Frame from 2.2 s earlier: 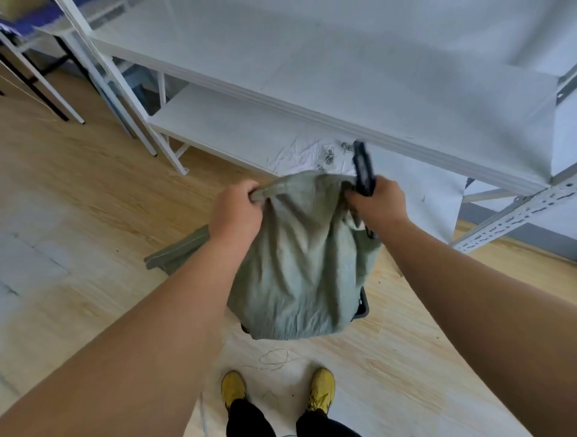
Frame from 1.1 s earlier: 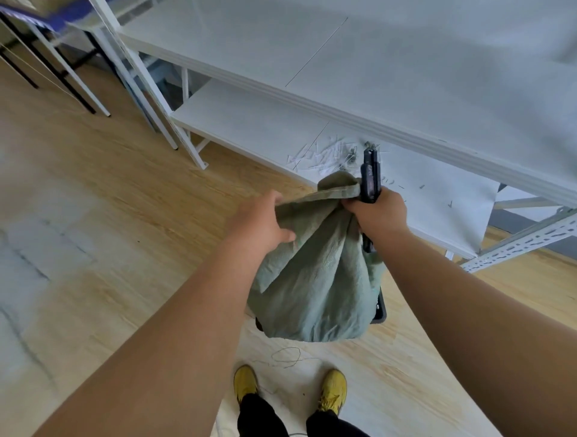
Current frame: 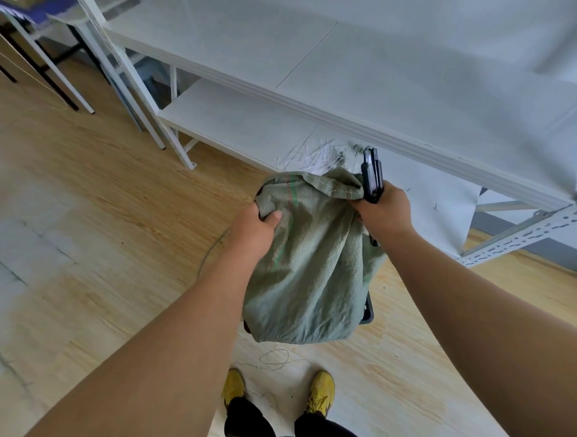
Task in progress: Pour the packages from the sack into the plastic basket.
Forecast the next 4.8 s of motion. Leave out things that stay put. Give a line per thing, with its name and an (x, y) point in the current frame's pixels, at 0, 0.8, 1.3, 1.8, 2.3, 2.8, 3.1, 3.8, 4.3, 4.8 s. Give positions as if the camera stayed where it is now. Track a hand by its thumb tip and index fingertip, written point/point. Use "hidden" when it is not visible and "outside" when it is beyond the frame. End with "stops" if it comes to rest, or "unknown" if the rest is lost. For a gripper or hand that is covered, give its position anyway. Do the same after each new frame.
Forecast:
green woven sack: (308, 259) (309, 262) (309, 263) (316, 240) (324, 234) (327, 251) (319, 253) (305, 247) (305, 211) (297, 200)
black utility knife: (372, 182) (370, 184) (367, 178) (393, 152) (397, 145) (376, 159) (370, 162) (333, 208) (339, 182) (328, 195)
left hand: (279, 206)/(277, 205) (279, 205)/(275, 209) (274, 205)/(270, 208) (275, 176)/(271, 181) (287, 182)/(282, 186) (349, 229)/(324, 206) (306, 199)/(295, 204) (327, 186)/(315, 189) (334, 249)/(307, 228) (300, 190)/(292, 181)
right hand: (353, 194)/(358, 191) (355, 199)/(361, 197) (353, 193)/(357, 190) (364, 172)/(374, 170) (365, 163)/(373, 167) (350, 179)/(357, 180) (341, 174)/(344, 163) (302, 228)/(327, 220) (310, 193)/(322, 197) (299, 217)/(317, 205)

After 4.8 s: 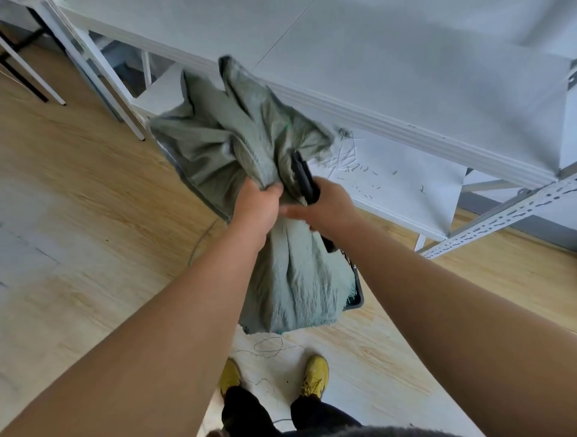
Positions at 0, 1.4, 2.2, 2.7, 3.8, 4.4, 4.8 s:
green woven sack: (275, 189) (267, 153) (264, 131) (266, 132) (266, 96) (242, 146) (225, 115)
black utility knife: (307, 183) (321, 169) (339, 117) (334, 137) (326, 135) (282, 142) (272, 76)
left hand: (278, 179)/(269, 169) (281, 174)/(277, 163) (291, 150)/(289, 141) (284, 142)/(282, 138) (280, 81)/(278, 69) (282, 200)/(260, 189) (246, 140)/(228, 137)
right hand: (277, 207)/(296, 194) (288, 184)/(305, 173) (316, 136)/(323, 121) (308, 154)/(320, 137) (289, 144)/(302, 134) (252, 155)/(263, 149) (232, 88)/(244, 86)

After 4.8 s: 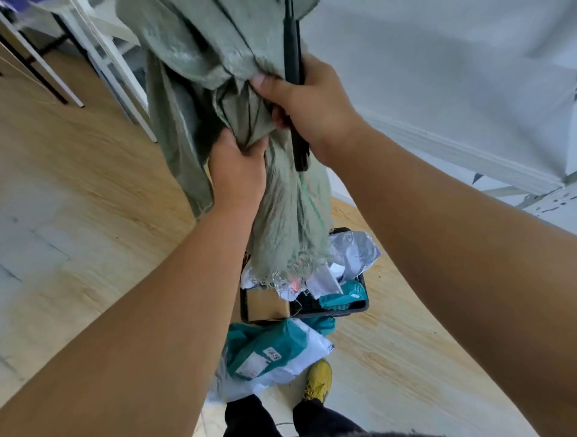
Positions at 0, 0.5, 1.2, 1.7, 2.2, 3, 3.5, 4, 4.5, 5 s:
green woven sack: (248, 113) (244, 121) (241, 89) (223, 109) (250, 88) (264, 123) (254, 136) (256, 108) (249, 116) (270, 143)
black utility knife: (294, 77) (300, 89) (315, 135) (290, 89) (321, 91) (313, 97) (299, 109) (317, 119) (297, 99) (303, 112)
left hand: (265, 137)/(247, 134) (241, 130)/(225, 123) (249, 84)/(234, 87) (281, 165)/(256, 147) (263, 80)/(242, 67) (271, 97)/(254, 105) (262, 148)/(251, 141) (278, 127)/(266, 128) (255, 133)/(250, 138) (267, 137)/(255, 138)
right hand: (257, 86)/(268, 85) (259, 93)/(276, 77) (285, 144)/(297, 140) (253, 106)/(264, 101) (282, 107)/(292, 93) (288, 110)/(299, 106) (261, 127)/(279, 97) (300, 140)/(298, 126) (287, 124)/(290, 113) (300, 136)/(301, 132)

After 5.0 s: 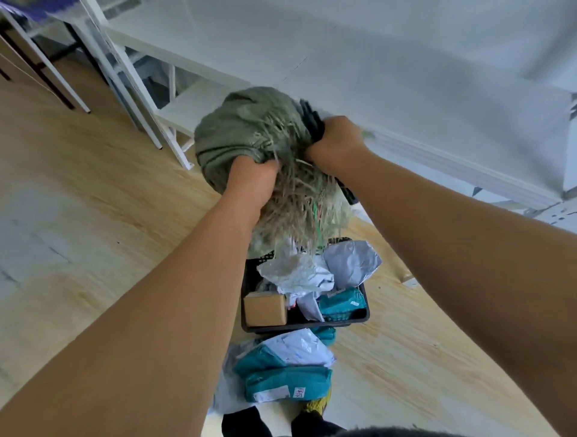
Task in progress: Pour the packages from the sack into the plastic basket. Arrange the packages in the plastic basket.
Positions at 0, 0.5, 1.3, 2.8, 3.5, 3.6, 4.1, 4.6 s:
green woven sack: (275, 153) (250, 128) (97, 182) (140, 296) stops
black utility knife: (315, 126) (301, 98) (172, 170) (260, 273) (295, 270) (292, 262) (270, 260) (274, 269)
small white mailer: (293, 272) (293, 272) (293, 272) (293, 272) (258, 285) (263, 283) (261, 282) (252, 275)
left hand: (279, 150)/(268, 150) (286, 147)/(276, 143) (93, 186)/(63, 174) (208, 279)/(207, 263) (244, 277)/(251, 256) (253, 269)/(257, 247) (253, 267)/(255, 255) (243, 264)/(239, 251)
right hand: (311, 149)/(312, 145) (300, 126)/(299, 118) (131, 185)/(148, 162) (243, 270)/(247, 266) (289, 277)/(292, 273) (286, 268)/(289, 267) (258, 270)/(265, 255) (263, 265)/(268, 266)

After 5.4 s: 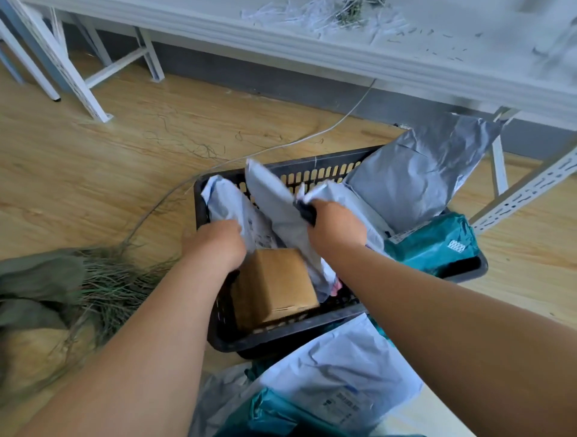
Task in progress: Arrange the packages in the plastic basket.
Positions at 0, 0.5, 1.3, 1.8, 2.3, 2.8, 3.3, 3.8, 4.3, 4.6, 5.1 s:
black utility knife: (307, 212) (374, 231) (357, 299) (462, 177) (469, 184) (378, 270) (348, 304) (432, 189) (445, 195) (382, 262) (359, 256)
crumpled white mailer: (284, 216) (304, 228) (281, 164) stops
small cardboard box: (273, 287) (231, 209) stops
large white labeled mailer: (338, 378) (338, 378) (340, 373) (345, 222) (362, 180) (341, 176) (313, 203) stops
teal mailer with white label: hidden hidden hidden (324, 359) (324, 359) (324, 359) (326, 354) (357, 235) (348, 166) (352, 168) (347, 166)
narrow teal mailer with handwritten sticker: (399, 336) (399, 336) (399, 336) (399, 336) (399, 336) (399, 336) (399, 336) (399, 336) (399, 336) (399, 336) (342, 329)
left hand: (235, 242)/(237, 224) (349, 294)/(343, 264) (337, 321)/(319, 289) (315, 196)/(315, 190) (361, 131)/(333, 88) (367, 221)/(363, 201) (325, 364)/(302, 300) (339, 208)/(342, 198) (359, 184)/(349, 153) (357, 209)/(360, 201) (301, 333)/(303, 327)
right hand: (316, 221)/(308, 212) (367, 256)/(371, 254) (352, 331)/(355, 314) (437, 167)/(438, 155) (447, 175)/(450, 160) (374, 293)/(375, 287) (354, 320)/(353, 315) (395, 174)/(395, 165) (421, 186)/(416, 182) (376, 285)/(380, 285) (360, 311)/(350, 285)

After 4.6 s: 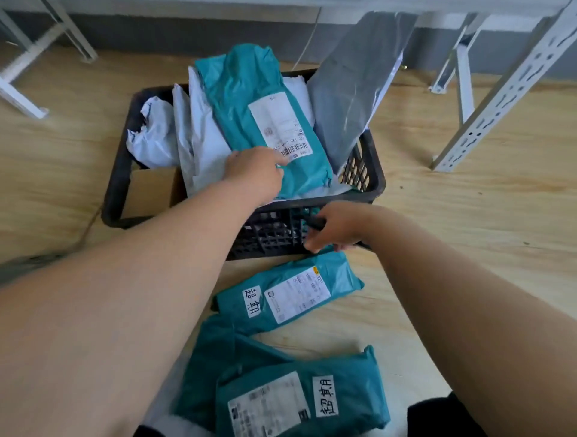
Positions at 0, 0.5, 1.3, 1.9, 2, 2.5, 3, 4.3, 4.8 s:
black utility knife: (316, 222) (284, 220) (223, 216) (256, 151) (256, 169) (263, 184) (269, 260) (344, 179) (348, 148)
narrow teal mailer with handwritten sticker: (288, 293) (283, 297) (208, 292) (134, 141) (153, 145) (142, 129) (150, 145) stops
thick teal mailer with handwritten sticker: (302, 398) (302, 398) (302, 398) (302, 398) (302, 398) (302, 398) (302, 398) (274, 227) (283, 120)
flat teal mailer: (216, 365) (216, 365) (216, 365) (216, 365) (216, 365) (216, 365) (216, 365) (213, 293) (219, 292)
left hand: (282, 168)/(288, 158) (245, 308)/(250, 300) (211, 305)/(223, 278) (140, 109)/(155, 139) (134, 113)/(107, 126) (154, 170)/(143, 128) (221, 234)/(225, 227) (219, 220)/(226, 207) (280, 213)/(257, 215)
right hand: (309, 248)/(317, 246) (317, 274)/(308, 249) (219, 225)/(212, 216) (241, 155)/(223, 134) (244, 172)/(227, 154) (251, 187)/(236, 174) (263, 279)/(265, 277) (306, 186)/(307, 177) (323, 106)/(324, 108)

